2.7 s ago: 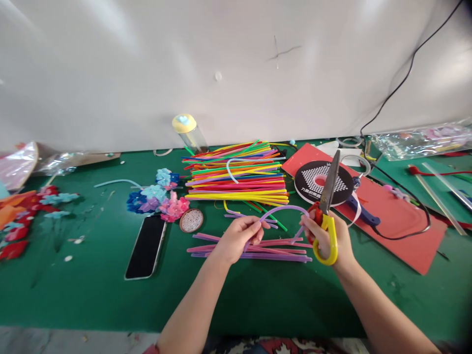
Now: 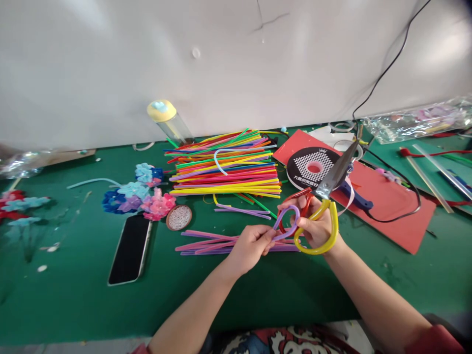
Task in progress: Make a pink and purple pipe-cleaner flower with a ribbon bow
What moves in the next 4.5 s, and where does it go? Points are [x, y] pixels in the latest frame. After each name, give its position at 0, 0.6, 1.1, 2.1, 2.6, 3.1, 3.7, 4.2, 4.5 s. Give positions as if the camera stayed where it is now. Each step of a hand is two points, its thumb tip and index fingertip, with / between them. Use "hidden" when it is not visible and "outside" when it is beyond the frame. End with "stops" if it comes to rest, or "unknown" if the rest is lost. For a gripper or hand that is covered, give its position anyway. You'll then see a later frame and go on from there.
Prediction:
scissors with red and yellow handles: [322, 197] [329, 195] [331, 193] [329, 192] [308, 202] [304, 205] [274, 232] [263, 244] [267, 236]
purple pipe cleaner: [284, 225] [286, 224] [284, 226] [278, 242] [266, 253] [263, 254] [235, 213] [229, 208] [240, 213]
left hand: [279, 229]/[276, 246] [279, 233]/[285, 248] [281, 234]/[280, 250] [283, 240]/[287, 247] [283, 231]/[283, 237] [280, 228]/[281, 238] [241, 205]/[247, 206] [235, 204]/[242, 208] [245, 211]/[251, 219]
right hand: [294, 220]/[302, 209] [295, 210]/[309, 204] [298, 205]/[309, 203] [298, 204]/[308, 201] [279, 220]/[291, 213] [276, 226]/[289, 216] [289, 237]/[263, 255] [274, 245]/[258, 272] [280, 239]/[261, 264]

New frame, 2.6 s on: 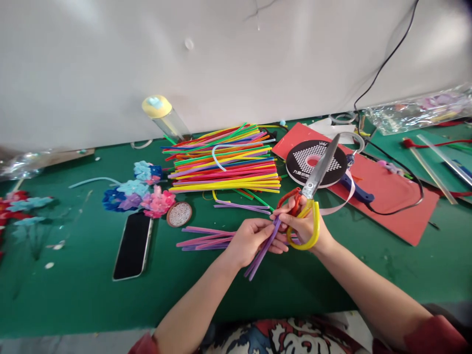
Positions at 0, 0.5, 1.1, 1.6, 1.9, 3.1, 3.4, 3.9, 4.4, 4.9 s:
scissors with red and yellow handles: [307, 196] [303, 199] [273, 227] [262, 239] [266, 231] [291, 209] [299, 202] [282, 212] [290, 212] [344, 198]
purple pipe cleaner: [265, 248] [262, 249] [234, 208] [228, 204] [239, 209] [226, 212] stops
pink pipe cleaner: hidden hidden [285, 229] [285, 229] [285, 229] [285, 229] [265, 230] [264, 220] [265, 209] [277, 187]
left hand: [281, 225]/[282, 232] [279, 223]/[280, 232] [240, 201]/[246, 201] [234, 200]/[241, 203] [244, 206]/[250, 214] [250, 209]/[251, 198] [261, 234]/[260, 228] [254, 220]/[262, 221] [251, 211]/[257, 205] [253, 208]/[260, 208]
right hand: [278, 215]/[290, 208] [275, 221]/[288, 211] [287, 231]/[262, 250] [273, 240]/[257, 266] [278, 233]/[260, 258] [289, 208]/[286, 234] [291, 203]/[292, 230] [280, 219]/[287, 223] [284, 213]/[292, 218] [302, 198]/[318, 206]

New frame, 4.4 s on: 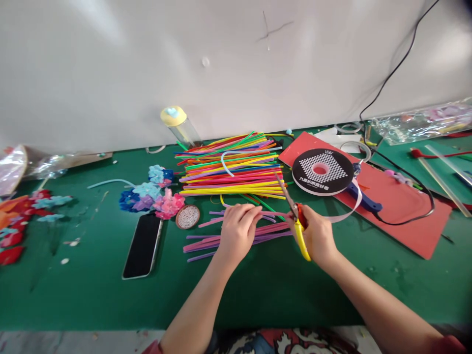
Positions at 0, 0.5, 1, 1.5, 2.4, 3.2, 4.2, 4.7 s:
scissors with red and yellow handles: [296, 218] [350, 205] [296, 220] [287, 224] [322, 204] [357, 192] [362, 192] [358, 194]
pink pipe cleaner: [272, 213] [285, 193] [275, 198] [273, 200] [301, 202] [298, 209] [288, 208] [284, 212]
left hand: [259, 215]/[264, 210] [261, 213]/[267, 214] [270, 215]/[275, 221] [278, 222]/[282, 216] [289, 236]/[288, 238] [277, 229]/[282, 229] [262, 217]/[267, 216] [261, 219]/[263, 219]
right hand: [290, 219]/[298, 224] [309, 204]/[324, 213] [275, 232]/[289, 231] [272, 237]/[285, 235] [288, 213]/[305, 216] [316, 199]/[332, 200] [317, 199]/[336, 201] [311, 201]/[332, 203]

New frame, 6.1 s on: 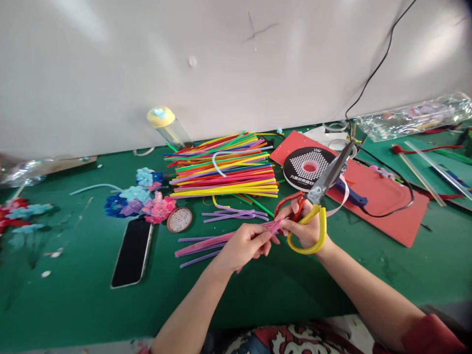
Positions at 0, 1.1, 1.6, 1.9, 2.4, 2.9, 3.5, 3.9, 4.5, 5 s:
scissors with red and yellow handles: [313, 200] [262, 234] [263, 234] [268, 225] [272, 224] [283, 212] [290, 209] [288, 215] [323, 200] [284, 217]
pink pipe cleaner: [263, 234] [228, 204] [230, 206] [241, 208] [246, 210] [228, 216] stops
pink pipe cleaner: hidden hidden hidden hidden hidden [255, 229] [258, 227] [265, 224] [276, 206] [262, 203]
left hand: [276, 232]/[277, 246] [233, 203]/[239, 203] [234, 205]/[240, 201] [244, 209]/[250, 207] [247, 212]/[251, 208] [243, 213]/[244, 202] [247, 228]/[253, 231] [255, 225]/[260, 230] [257, 222]/[267, 232] [254, 212]/[260, 222]
right hand: [279, 220]/[297, 213] [281, 238]/[264, 265] [282, 236]/[265, 263] [289, 227]/[266, 251] [269, 230]/[273, 253] [275, 212]/[284, 237] [274, 217]/[286, 229] [276, 222]/[285, 225] [294, 206]/[307, 213] [265, 234]/[277, 234]

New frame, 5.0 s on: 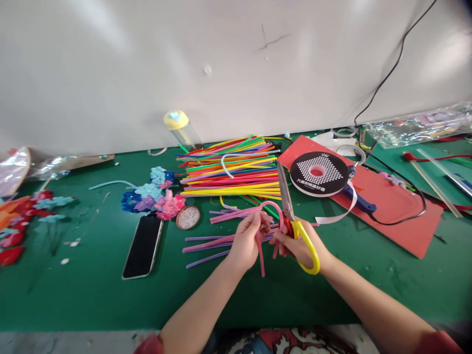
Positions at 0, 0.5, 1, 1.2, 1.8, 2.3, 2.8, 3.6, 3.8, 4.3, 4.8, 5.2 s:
scissors with red and yellow handles: [291, 219] [274, 231] [280, 230] [305, 210] [312, 206] [311, 211] [300, 213] [342, 194] [347, 193] [345, 194] [314, 206] [309, 209]
pink pipe cleaner: [270, 204] [263, 220] [265, 214] [289, 203] [294, 201] [294, 201] [268, 186] [285, 207] [284, 210] [282, 212] [275, 227] [270, 229]
left hand: [261, 212]/[267, 223] [250, 218]/[268, 223] [250, 218]/[266, 218] [269, 216]/[274, 229] [289, 236]/[284, 244] [285, 232]/[279, 238] [256, 208]/[257, 210] [258, 216]/[265, 217] [258, 216]/[265, 217] [260, 218]/[261, 220] [275, 230]/[274, 242] [275, 228]/[273, 244]
right hand: [271, 235]/[282, 236] [261, 251]/[273, 246] [262, 247]/[276, 243] [275, 225]/[291, 226] [280, 219]/[295, 220] [279, 222]/[296, 223] [278, 229]/[293, 227] [307, 200]/[322, 207] [307, 202]/[325, 207] [307, 202]/[324, 207] [285, 217]/[302, 217] [281, 221]/[298, 219]

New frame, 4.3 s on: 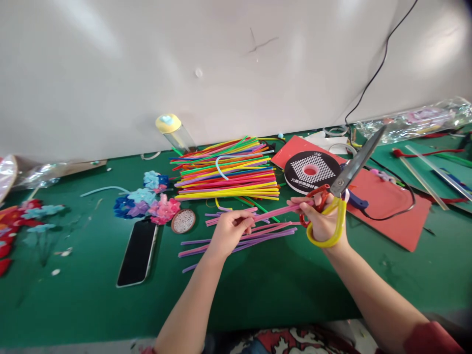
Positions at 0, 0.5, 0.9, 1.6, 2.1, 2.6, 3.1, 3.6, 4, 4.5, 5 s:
scissors with red and yellow handles: [336, 192] [307, 204] [303, 208] [288, 213] [265, 234] [270, 230] [271, 236] [274, 236] [273, 222] [279, 220] [282, 215]
pink pipe cleaner: [275, 212] [270, 227] [265, 229] [241, 207] [229, 204] [245, 209] [251, 218] [251, 218] [240, 207] [239, 213] [237, 215]
left hand: [255, 218]/[257, 220] [270, 230]/[269, 242] [270, 228]/[268, 244] [244, 208]/[250, 214] [230, 207]/[237, 209] [242, 215]/[246, 212] [249, 224]/[254, 219] [249, 221]/[254, 216] [239, 210]/[241, 211] [239, 213]/[243, 211] [231, 217]/[239, 215]
right hand: [300, 201]/[317, 205] [279, 217]/[296, 216] [276, 221]/[292, 219] [277, 232]/[284, 232] [278, 236]/[266, 258] [294, 230]/[270, 255] [310, 237]/[272, 264] [266, 246]/[279, 272] [266, 226]/[276, 248] [271, 226]/[283, 234] [290, 223]/[291, 220]

